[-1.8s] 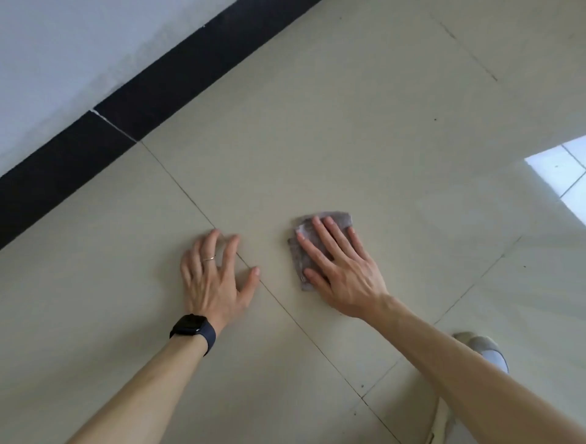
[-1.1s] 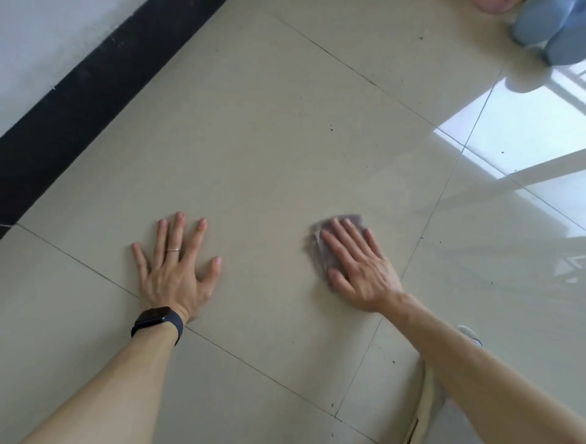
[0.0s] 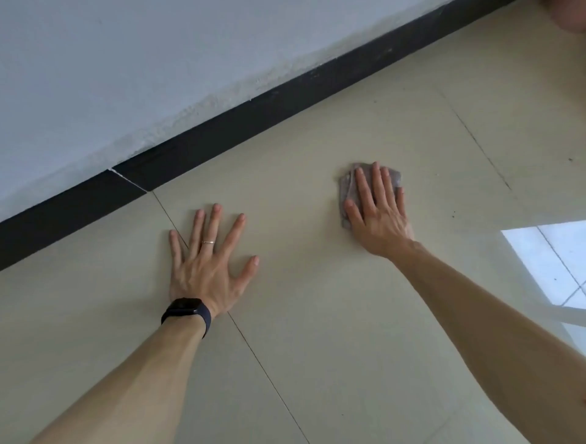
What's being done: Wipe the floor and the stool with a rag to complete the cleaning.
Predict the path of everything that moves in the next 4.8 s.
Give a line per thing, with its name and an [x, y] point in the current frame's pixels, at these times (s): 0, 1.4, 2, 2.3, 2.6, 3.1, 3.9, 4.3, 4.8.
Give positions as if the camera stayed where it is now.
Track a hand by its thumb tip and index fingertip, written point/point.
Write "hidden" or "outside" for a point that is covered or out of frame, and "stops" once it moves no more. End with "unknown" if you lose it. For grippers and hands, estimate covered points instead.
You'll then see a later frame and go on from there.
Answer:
gray folded rag: [369, 194] [349, 136] [385, 281] [434, 330] [329, 417] [303, 426] [337, 253] [285, 203] [153, 241]
left hand: [253, 258]/[238, 215] [252, 259]/[236, 217] [259, 262]/[241, 217] [238, 302]/[227, 252] [209, 370]/[203, 318] [210, 365]/[203, 314] [116, 326]/[100, 276] stops
right hand: [352, 200]/[362, 170] [326, 140]/[339, 115] [361, 285]/[382, 254] [409, 328]/[435, 303] [304, 424]/[330, 386] [277, 434]/[306, 394] [311, 251]/[345, 234] [262, 211]/[287, 181] [148, 263]/[148, 223]

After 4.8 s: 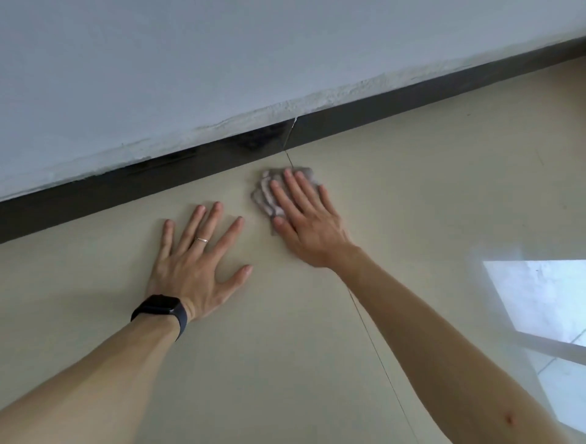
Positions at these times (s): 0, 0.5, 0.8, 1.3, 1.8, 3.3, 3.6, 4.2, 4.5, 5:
gray folded rag: [287, 196] [367, 301] [360, 376] [409, 436] outside [293, 177] [204, 215] [295, 282] [215, 416] outside
left hand: [246, 265]/[235, 216] [245, 266]/[233, 215] [243, 275]/[243, 239] [258, 372]/[262, 322] [251, 381]/[258, 325] [112, 328]/[113, 276] [112, 328]/[111, 275] [108, 328]/[110, 277] [110, 330]/[112, 280] outside/[168, 404]
right hand: [280, 215]/[282, 179] [349, 311]/[370, 279] [330, 382]/[363, 351] [379, 425]/[418, 416] [364, 437]/[406, 424] [262, 175]/[300, 162] [191, 239]/[198, 197] [266, 294]/[297, 264] outside/[207, 402] outside

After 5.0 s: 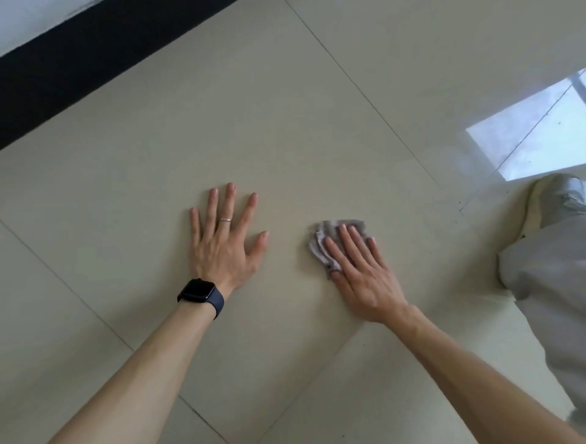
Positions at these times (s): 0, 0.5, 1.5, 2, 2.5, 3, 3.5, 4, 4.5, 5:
gray folded rag: [339, 245] [300, 268] [165, 106] [142, 199] [226, 316] [332, 260] [347, 252] [276, 298] [217, 243] [120, 203]
left hand: [260, 234]/[248, 197] [227, 244]/[217, 206] [76, 235]/[29, 208] [74, 242]/[33, 211] [77, 239]/[34, 211] [195, 334]/[173, 300] [198, 380]/[159, 343] [181, 375]/[159, 343] outside outside
right hand: [336, 267]/[333, 236] [295, 290]/[290, 258] [157, 139]/[157, 95] [143, 229]/[132, 190] [221, 352]/[210, 313] [304, 282]/[323, 248] [322, 276]/[339, 243] [264, 326]/[266, 283] [194, 268]/[211, 228] [110, 235]/[116, 193]

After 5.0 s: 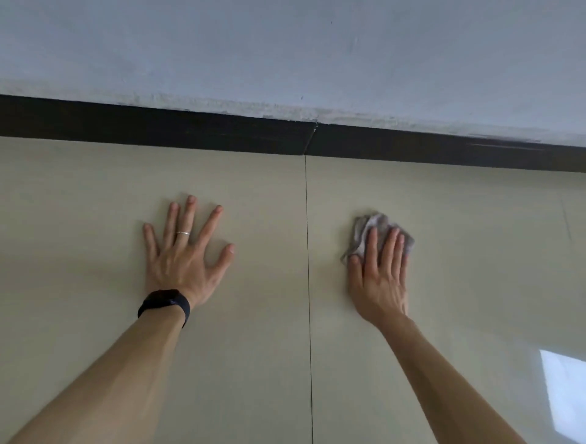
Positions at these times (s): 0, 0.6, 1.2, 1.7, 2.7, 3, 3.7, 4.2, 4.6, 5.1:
gray folded rag: [378, 243] [359, 183] [271, 277] [257, 385] outside [250, 435] [292, 251] [288, 173] [132, 223] [153, 271]
left hand: [228, 245]/[215, 207] [225, 249]/[213, 209] [227, 249]/[215, 208] [230, 255]/[216, 212] [166, 353]/[173, 304] [163, 353]/[173, 304] [70, 244]/[65, 200] [74, 244]/[70, 199] [69, 243]/[63, 198] [67, 241]/[62, 199]
right hand: [355, 257]/[374, 232] [339, 202]/[357, 175] [262, 307]/[266, 269] [231, 407]/[253, 369] outside/[346, 443] outside/[254, 420] [261, 249]/[297, 235] [259, 170]/[295, 164] [107, 248]/[126, 212] [119, 301]/[152, 264]

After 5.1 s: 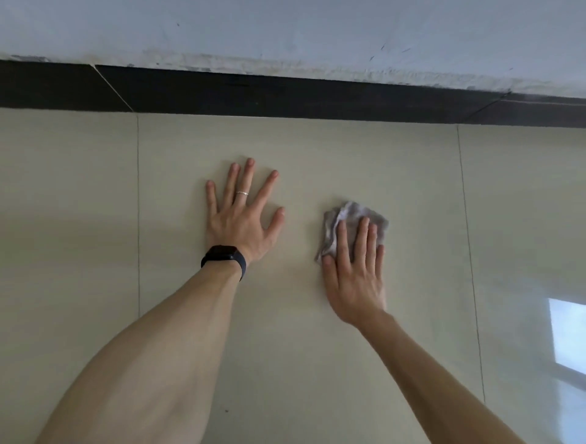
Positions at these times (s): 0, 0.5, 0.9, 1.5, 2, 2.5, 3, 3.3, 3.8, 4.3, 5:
gray folded rag: [353, 233] [358, 275] [407, 347] [310, 352] [244, 271] [232, 173] [232, 143] [188, 248] [198, 147] [111, 162] outside
left hand: [279, 210]/[271, 172] [273, 222]/[271, 192] [274, 313]/[268, 279] [160, 383]/[139, 345] [140, 402]/[123, 360] [128, 335]/[106, 287] [177, 311]/[128, 270] [180, 311]/[130, 267] [107, 281]/[51, 246] [92, 280]/[51, 250] [45, 409]/[5, 379]
right hand: [329, 260]/[344, 228] [333, 296]/[350, 263] [380, 368]/[402, 332] [283, 380]/[292, 336] [223, 300]/[228, 252] [205, 189]/[213, 153] [205, 162]/[211, 126] [186, 282]/[161, 246] [167, 161]/[183, 128] [97, 187]/[92, 149] outside

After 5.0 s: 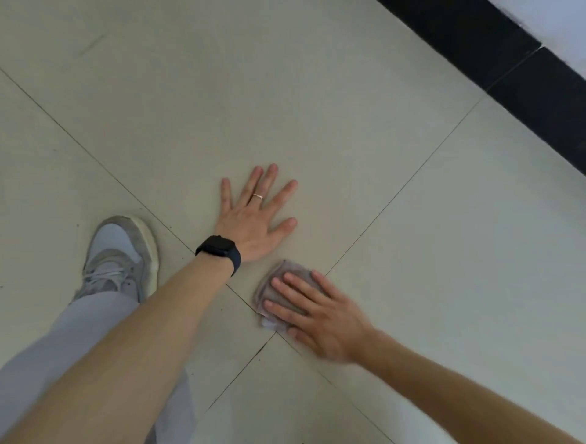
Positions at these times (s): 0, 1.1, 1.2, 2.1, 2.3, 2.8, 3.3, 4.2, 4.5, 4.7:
gray folded rag: [288, 295] [368, 142] [369, 134] [428, 82] [461, 91] [380, 107] [305, 146] [388, 45] [353, 5] [380, 20]
left hand: [289, 216]/[291, 179] [296, 167]/[290, 130] [305, 146]/[297, 105] [334, 117]/[320, 71] [334, 118]/[319, 71] [313, 126]/[319, 77] [228, 137]/[244, 113] [287, 10]/outside stops
right hand: [290, 327]/[271, 299] [349, 158]/[357, 128] [350, 150]/[357, 120] [410, 89]/[433, 73] [437, 82]/[469, 80] [356, 114]/[376, 95] [286, 159]/[301, 138] [365, 46]/[393, 36] [329, 5]/outside [360, 25]/[392, 12]

